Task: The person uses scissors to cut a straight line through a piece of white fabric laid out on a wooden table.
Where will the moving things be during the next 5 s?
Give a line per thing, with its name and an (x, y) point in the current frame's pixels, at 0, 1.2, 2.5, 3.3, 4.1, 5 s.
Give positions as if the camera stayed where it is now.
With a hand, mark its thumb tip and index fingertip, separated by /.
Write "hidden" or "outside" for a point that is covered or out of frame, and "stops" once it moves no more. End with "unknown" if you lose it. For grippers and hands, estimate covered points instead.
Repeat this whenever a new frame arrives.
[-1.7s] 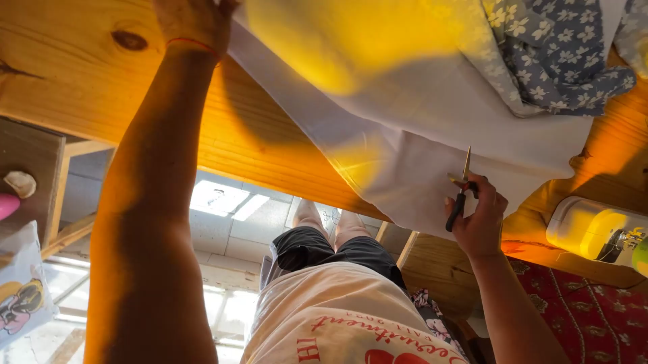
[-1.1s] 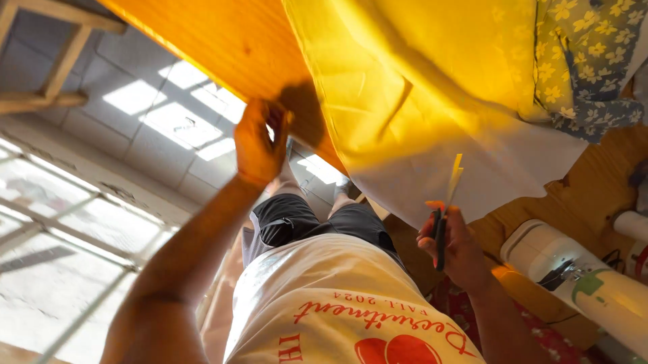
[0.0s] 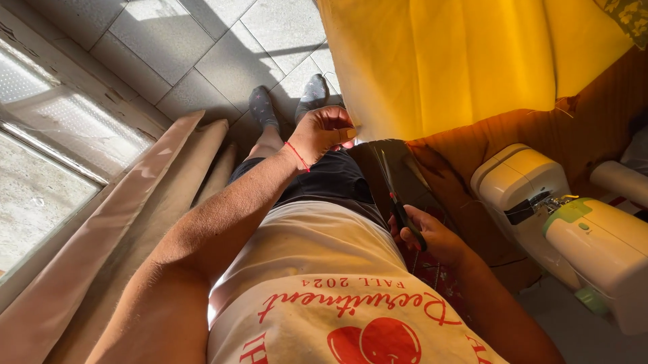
black-handled scissors: (394, 198) (365, 177) (365, 166) (363, 161) (361, 157) (359, 142)
white fabric: (456, 56) (448, 79) (443, 71) (441, 67) stops
left hand: (356, 132)/(355, 126) (360, 145)/(358, 146) (359, 148)/(358, 149) (359, 149)/(357, 149) (348, 113)/(336, 117) (353, 116)/(340, 121)
right hand: (394, 230)/(391, 225) (359, 212)/(361, 206) (357, 201)/(361, 198) (355, 192)/(357, 190) (353, 194)/(358, 191) (353, 182)/(357, 177)

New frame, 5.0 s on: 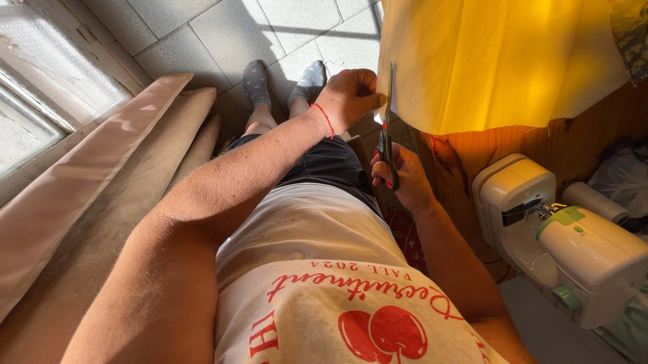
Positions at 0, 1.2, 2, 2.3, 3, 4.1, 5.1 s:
black-handled scissors: (386, 126) (388, 117) (388, 113) (390, 103) (390, 101) (395, 82) (385, 75)
white fabric: (488, 59) (491, 57) (493, 55) (493, 55) (494, 52) (511, 24) (503, 14)
left hand: (384, 98)/(372, 101) (384, 98)/(379, 100) (389, 64)/(372, 69) (388, 67)/(375, 71) (390, 68)/(378, 72) (394, 33)/(384, 38) (387, 38)/(379, 39)
right hand: (373, 165)/(376, 162) (372, 153)/(375, 150) (375, 152)/(376, 147) (376, 142)/(377, 140) (373, 139)/(376, 137) (384, 125)/(378, 122) (366, 118)/(367, 117)

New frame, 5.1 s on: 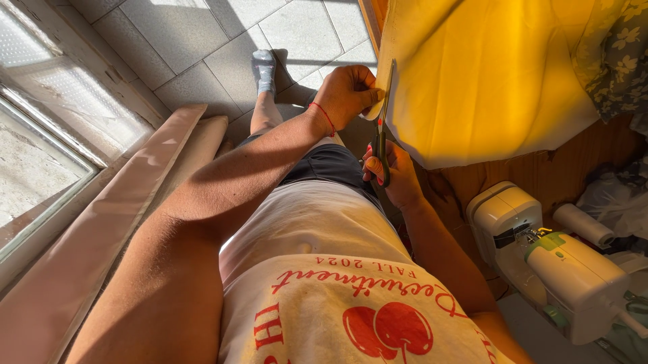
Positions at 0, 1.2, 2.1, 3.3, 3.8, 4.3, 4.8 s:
black-handled scissors: (382, 122) (382, 121) (383, 105) (382, 87) (382, 87) (383, 71) (383, 70)
white fabric: (479, 76) (479, 73) (480, 70) (481, 62) (480, 59) (481, 54) (479, 54)
left hand: (383, 92)/(375, 94) (382, 71)/(371, 74) (385, 56)/(374, 66) (382, 54)/(372, 58) stops
right hand: (367, 160)/(367, 156) (366, 158)/(369, 154) (366, 143)/(368, 141) (366, 125)/(365, 127) (364, 128)/(367, 128) (366, 111)/(365, 113) (366, 106)/(365, 109)

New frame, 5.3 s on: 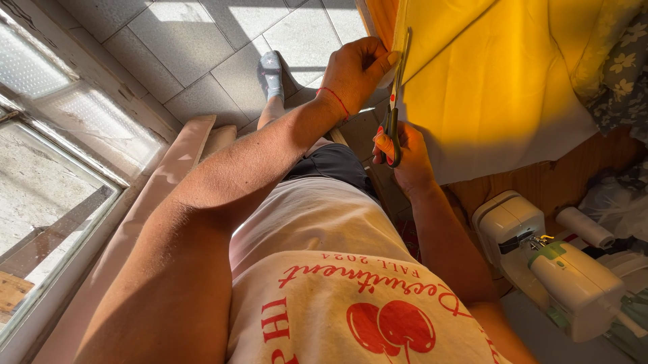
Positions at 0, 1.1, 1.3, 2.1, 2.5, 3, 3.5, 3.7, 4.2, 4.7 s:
black-handled scissors: (394, 99) (398, 81) (398, 81) (405, 63) (405, 59) (405, 58) (411, 37) (411, 35) (409, 35) (415, 15)
white fabric: (486, 84) (488, 75) (488, 73) (492, 62) (491, 59) (491, 56) (492, 54) (493, 52) (493, 49) (494, 45)
right hand: (377, 136)/(377, 136) (383, 120)/(380, 124) (381, 119)/(381, 124) (395, 101)/(387, 111) (389, 98)/(386, 108) (389, 98)/(389, 108) (399, 76)/(394, 91) (397, 75)/(392, 92) (391, 74)/(391, 94) (397, 55)/(393, 77)

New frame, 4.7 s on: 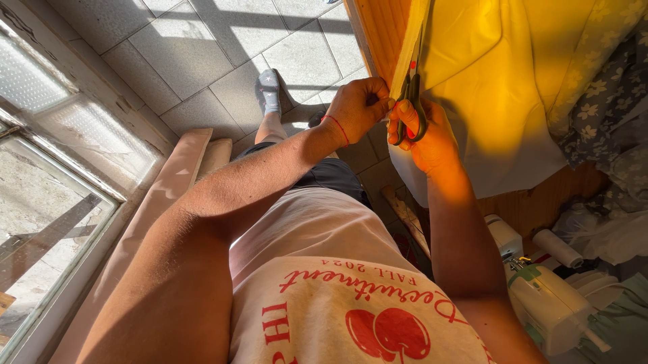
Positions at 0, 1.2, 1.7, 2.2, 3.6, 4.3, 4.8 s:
black-handled scissors: (414, 67) (418, 52) (421, 48) (424, 38) (427, 19) stops
white fabric: (482, 95) (485, 87) (486, 83) (487, 81) (489, 63) (492, 57) (543, 4)
left hand: (386, 101)/(384, 107) (384, 104)/(383, 107) (383, 104)/(383, 108) (383, 104)/(382, 107) (384, 106)/(381, 106) (384, 106)/(380, 104) (406, 30)/outside
right hand: (397, 100)/(393, 117) (403, 88)/(400, 106) (405, 83)/(399, 101) (407, 75)/(404, 93) (411, 56)/(408, 78) (410, 53)/(408, 76) (416, 56)/(410, 82)

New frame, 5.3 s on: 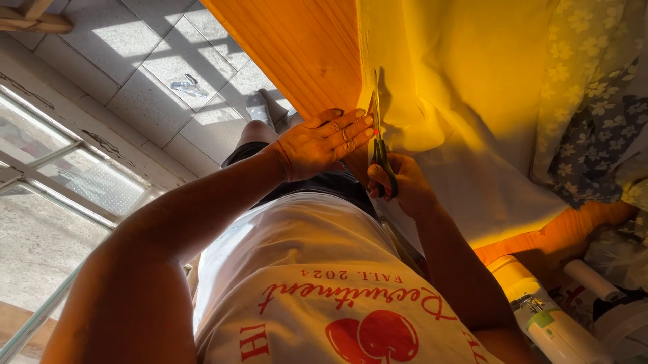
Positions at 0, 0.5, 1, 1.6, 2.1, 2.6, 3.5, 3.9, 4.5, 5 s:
black-handled scissors: (378, 132) (379, 129) (381, 127) (382, 118) (382, 109) (381, 104) (382, 82) (380, 81) (379, 81) (381, 71)
white fabric: (456, 111) (454, 108) (453, 101) (453, 96) (454, 92) (453, 87) (454, 82) (454, 81) stops
left hand: (346, 167)/(371, 131) (351, 166)/(372, 135) (355, 147)/(373, 135) (356, 154)/(372, 138) (352, 147)/(369, 135) (350, 142)/(364, 134) stops
right hand: (368, 165)/(373, 174) (367, 162)/(373, 169) (369, 162)/(373, 168) (371, 153)/(376, 161) (372, 143)/(376, 151) (369, 136)/(375, 145) (369, 118)/(376, 133) (370, 116)/(378, 131) (367, 115)/(377, 132) (369, 106)/(375, 123)

